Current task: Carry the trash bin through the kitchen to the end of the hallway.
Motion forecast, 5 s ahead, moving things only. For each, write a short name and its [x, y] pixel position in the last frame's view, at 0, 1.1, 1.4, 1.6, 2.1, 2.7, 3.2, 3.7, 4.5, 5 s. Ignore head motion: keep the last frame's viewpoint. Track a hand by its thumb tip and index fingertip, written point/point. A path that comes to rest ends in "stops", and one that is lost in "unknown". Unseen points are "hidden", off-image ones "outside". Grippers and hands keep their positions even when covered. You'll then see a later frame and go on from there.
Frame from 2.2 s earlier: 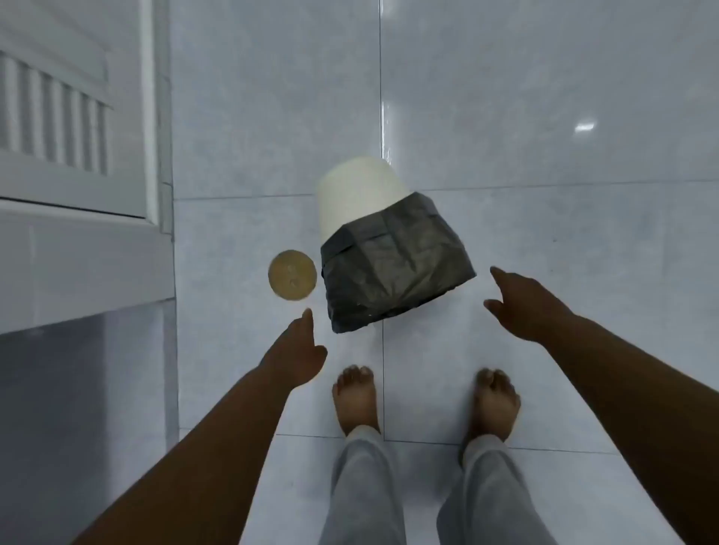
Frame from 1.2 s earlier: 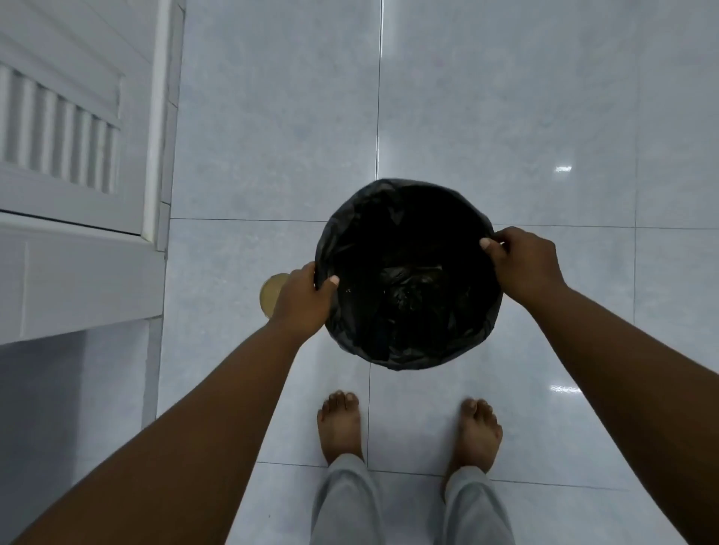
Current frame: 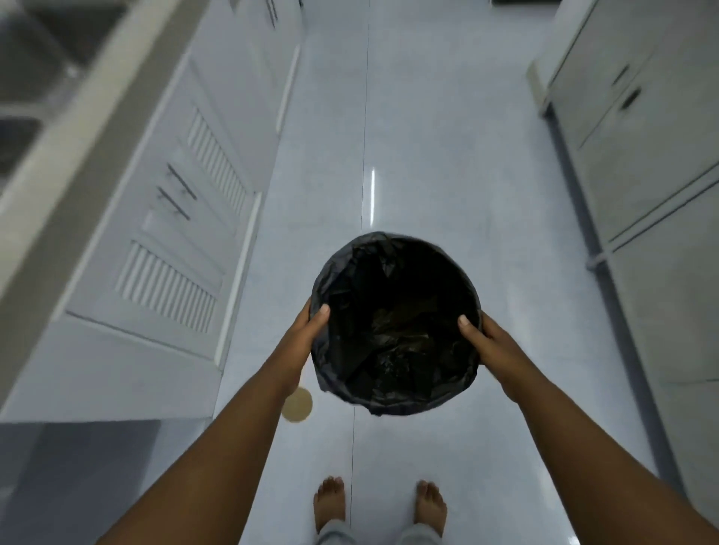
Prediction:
white trash bin with black liner: [395, 324] [448, 85] [436, 11] outside outside outside outside outside outside outside
left hand: [331, 302]/[331, 286] outside outside outside outside outside outside outside outside outside
right hand: [459, 314]/[455, 301] outside/[549, 1] outside outside outside outside outside outside outside outside

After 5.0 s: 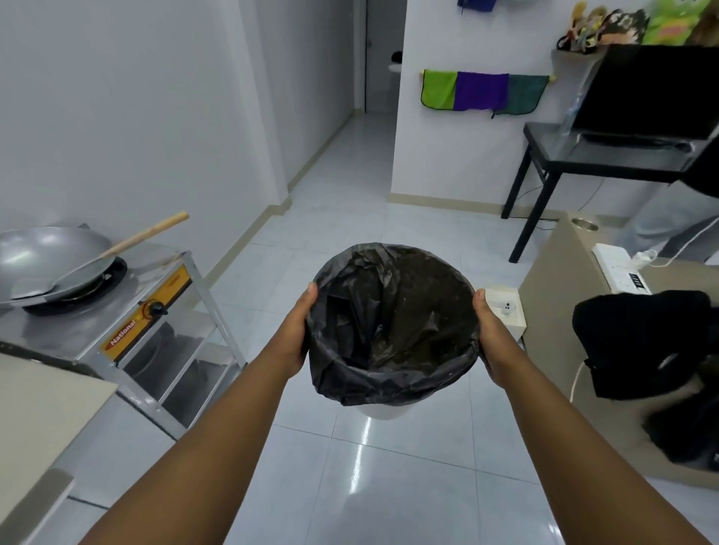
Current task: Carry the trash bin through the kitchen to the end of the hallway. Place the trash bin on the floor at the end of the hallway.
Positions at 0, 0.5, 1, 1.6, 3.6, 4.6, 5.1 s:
white trash bin with black liner: [392, 328] [381, 222] [364, 176] [316, 151] [268, 292] [262, 276] [232, 269]
left hand: [319, 281]/[344, 287] [331, 187]/[351, 199] [322, 152]/[337, 163] [280, 138]/[289, 150] [301, 331]/[297, 341] [257, 289]/[265, 290] [226, 281]/[234, 286]
right hand: [476, 286]/[455, 292] [436, 190]/[423, 206] [402, 148]/[393, 166] [337, 124]/[331, 145] [260, 253]/[263, 265] [280, 259]/[283, 273] [250, 255]/[251, 266]

